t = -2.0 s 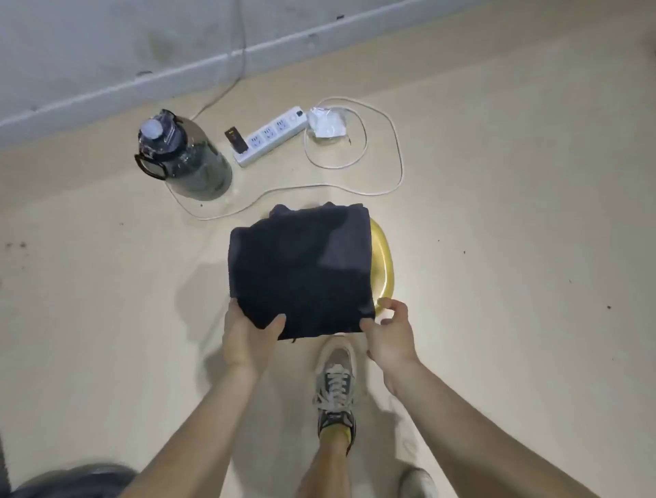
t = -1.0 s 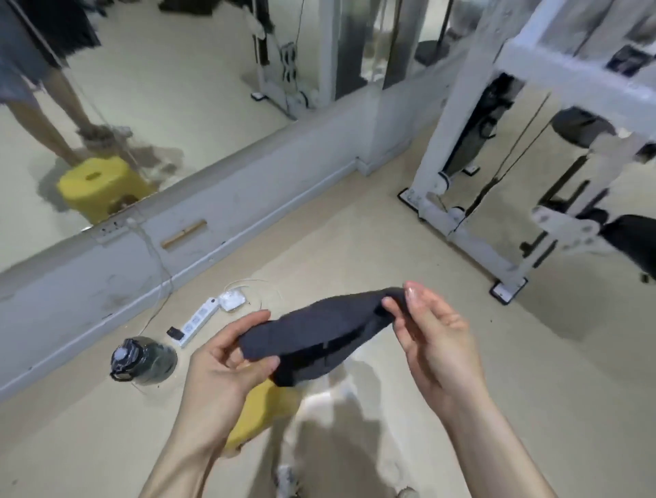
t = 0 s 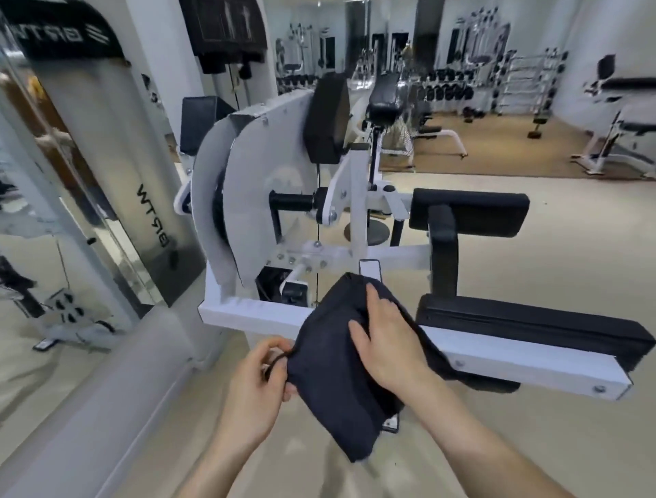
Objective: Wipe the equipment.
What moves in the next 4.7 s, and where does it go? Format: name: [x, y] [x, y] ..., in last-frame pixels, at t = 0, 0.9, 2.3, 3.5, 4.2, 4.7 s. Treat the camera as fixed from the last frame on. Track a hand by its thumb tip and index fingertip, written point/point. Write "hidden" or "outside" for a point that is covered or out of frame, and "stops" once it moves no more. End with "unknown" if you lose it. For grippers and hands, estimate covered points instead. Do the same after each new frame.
dark gray towel: [343, 365] [368, 304] [322, 319] [426, 357] [499, 349] [480, 350]
left hand: [279, 362]/[293, 355] [361, 317]/[369, 302] [334, 337]/[331, 341] [455, 382]/[442, 340] [499, 365]/[482, 346] [501, 386]/[481, 360]
right hand: [351, 316]/[371, 280] [358, 310]/[345, 295] [352, 317]/[334, 321] [485, 366]/[457, 348] [572, 386]/[528, 362] [509, 377]/[482, 340]

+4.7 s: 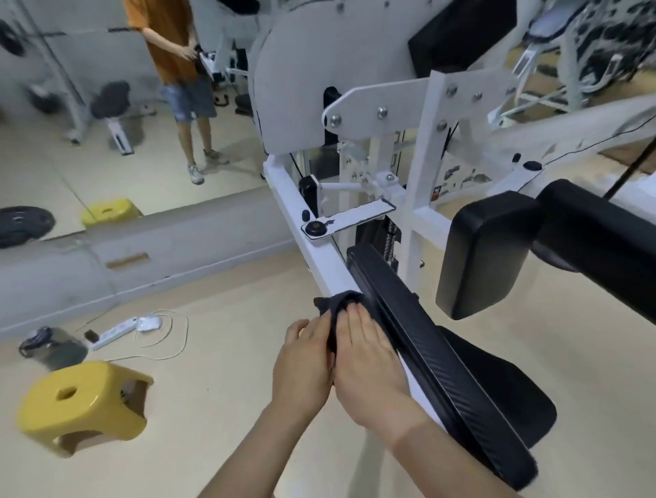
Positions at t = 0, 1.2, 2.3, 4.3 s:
dark gray towel: [341, 308] [269, 197] [297, 18] [297, 51]
left hand: [328, 346]/[340, 318] [269, 188]/[277, 183] [280, 46]/[305, 34] [296, 32]/[285, 37]
right hand: [341, 349]/[344, 299] [281, 185]/[271, 183] [298, 41]/[316, 20] [316, 26]/[312, 22]

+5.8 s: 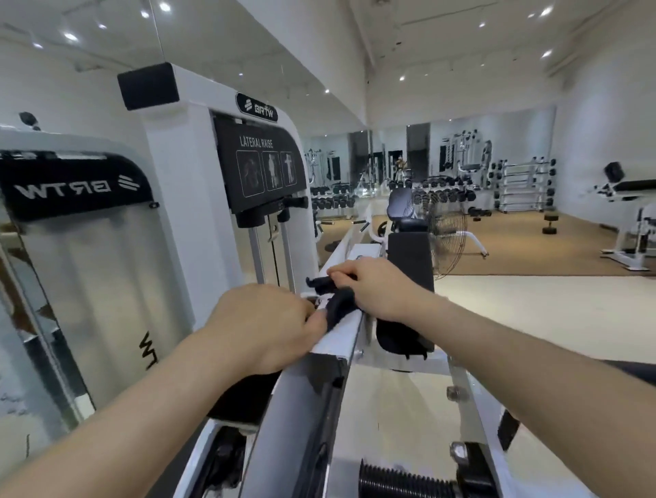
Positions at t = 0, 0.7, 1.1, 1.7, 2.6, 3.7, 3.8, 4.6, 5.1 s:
dark gray towel: [339, 302] [319, 303] [318, 340] [237, 445] [276, 410] outside outside outside outside
left hand: [323, 301]/[296, 325] [316, 289]/[325, 275] [302, 354]/[327, 315] [205, 434]/[198, 423] [252, 435]/[268, 373] outside outside [221, 494]/outside outside
right hand: [340, 275]/[340, 291] [330, 309]/[310, 305] [308, 333]/[289, 329] [224, 463]/[227, 410] [299, 420]/[237, 390] outside outside outside outside

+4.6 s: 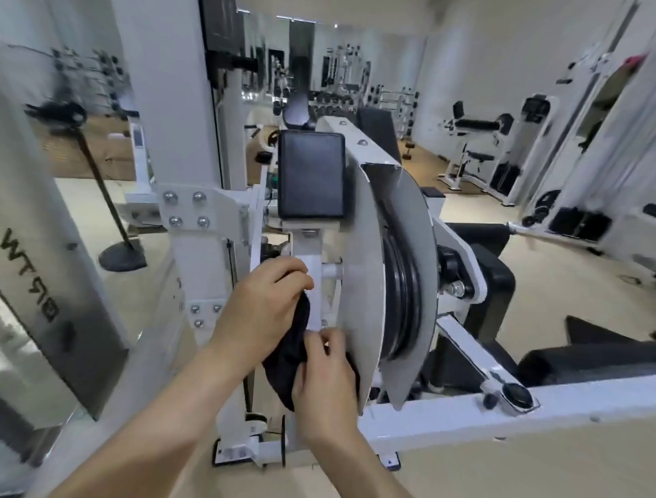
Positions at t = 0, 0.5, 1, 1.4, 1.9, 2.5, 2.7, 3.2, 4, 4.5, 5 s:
dark gray towel: [292, 349] [292, 320] [286, 275] [323, 339] [323, 438] [347, 442] [433, 433] [458, 423] [462, 421] [434, 408] [400, 400]
left hand: [287, 288]/[301, 285] [265, 330]/[276, 297] [273, 264]/[272, 252] [303, 314]/[314, 301] [282, 454]/[306, 412] [301, 464]/[327, 428] [378, 476]/[394, 429] [457, 469]/[442, 424] [438, 445]/[442, 411] [403, 428]/[403, 393] [410, 430]/[387, 389]
right hand: [306, 364]/[299, 345] [293, 348]/[298, 305] [302, 281]/[308, 261] [307, 381]/[294, 358] [339, 480]/[336, 421] [378, 473]/[366, 410] [482, 453]/[469, 395] [492, 455]/[470, 420] [500, 385]/[490, 377] [451, 381]/[431, 357] [388, 358]/[389, 376]

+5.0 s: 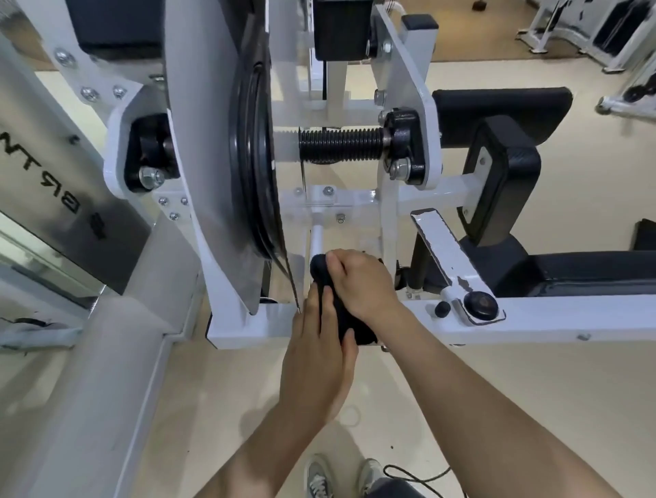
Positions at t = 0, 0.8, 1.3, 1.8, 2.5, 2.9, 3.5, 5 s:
dark gray towel: [338, 300] [457, 291] [424, 238] [445, 244] [459, 218] [493, 251] [462, 229] outside
left hand: [342, 329]/[323, 288] [436, 269]/[431, 259] [450, 261]/[436, 234] [484, 278]/[469, 276] [471, 267]/[457, 239] [509, 283]/[460, 242] [479, 282]/[472, 238] outside
right hand: [331, 256]/[334, 275] [463, 247]/[443, 245] [416, 220]/[399, 211] [447, 246]/[439, 229] [483, 218]/[469, 203] [555, 278]/[531, 270] [459, 255]/[446, 246] outside

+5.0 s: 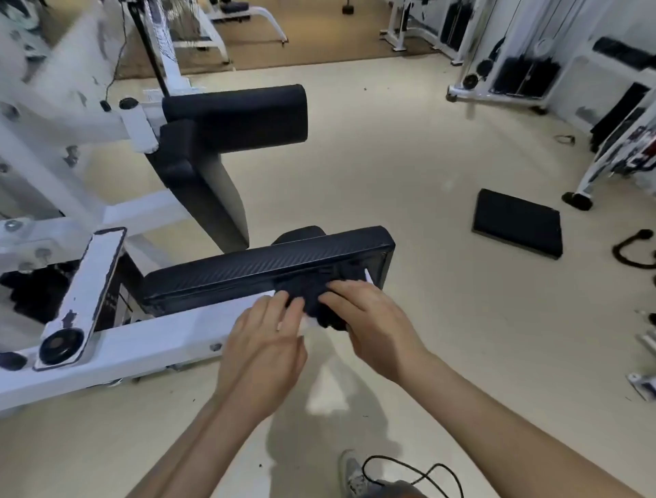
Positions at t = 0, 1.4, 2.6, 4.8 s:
dark gray towel: [313, 296] [333, 316] [11, 387] outside
left hand: [294, 344]/[290, 309] [230, 403]/[223, 373] [0, 406]/outside outside
right hand: [349, 314]/[325, 294] [328, 314]/[320, 315] [41, 340]/outside outside

